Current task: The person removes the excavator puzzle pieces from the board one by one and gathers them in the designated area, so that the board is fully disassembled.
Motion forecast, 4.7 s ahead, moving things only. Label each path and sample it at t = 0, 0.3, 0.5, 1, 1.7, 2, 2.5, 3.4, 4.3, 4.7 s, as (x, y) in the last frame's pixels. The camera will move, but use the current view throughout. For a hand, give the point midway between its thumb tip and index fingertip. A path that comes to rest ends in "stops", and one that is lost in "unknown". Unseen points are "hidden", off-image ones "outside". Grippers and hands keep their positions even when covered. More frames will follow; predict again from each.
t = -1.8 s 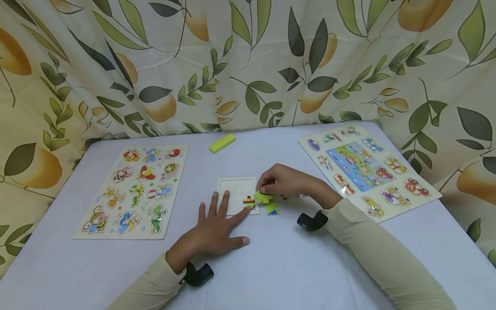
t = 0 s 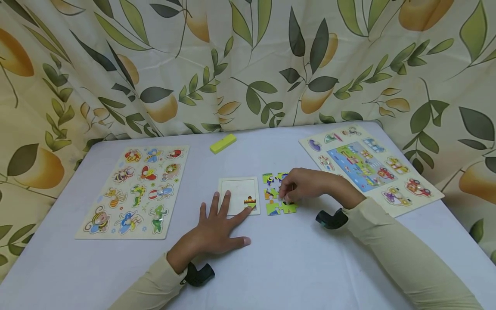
right hand: (293, 200) (292, 198) (289, 194) (276, 188) (264, 190) (261, 190) (256, 192) (255, 196) (256, 199) (262, 192)

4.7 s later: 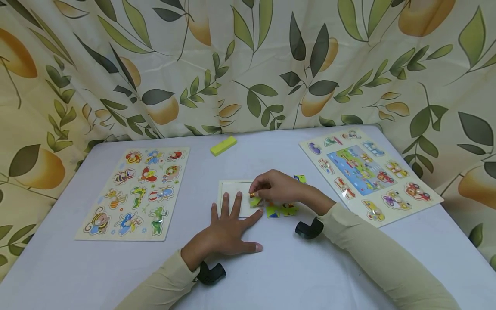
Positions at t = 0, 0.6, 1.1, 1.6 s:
green jigsaw piece with red and yellow stripe: (255, 201) (272, 198) (288, 201) (302, 207)
right hand: (262, 194) (279, 193) (295, 196) (309, 199)

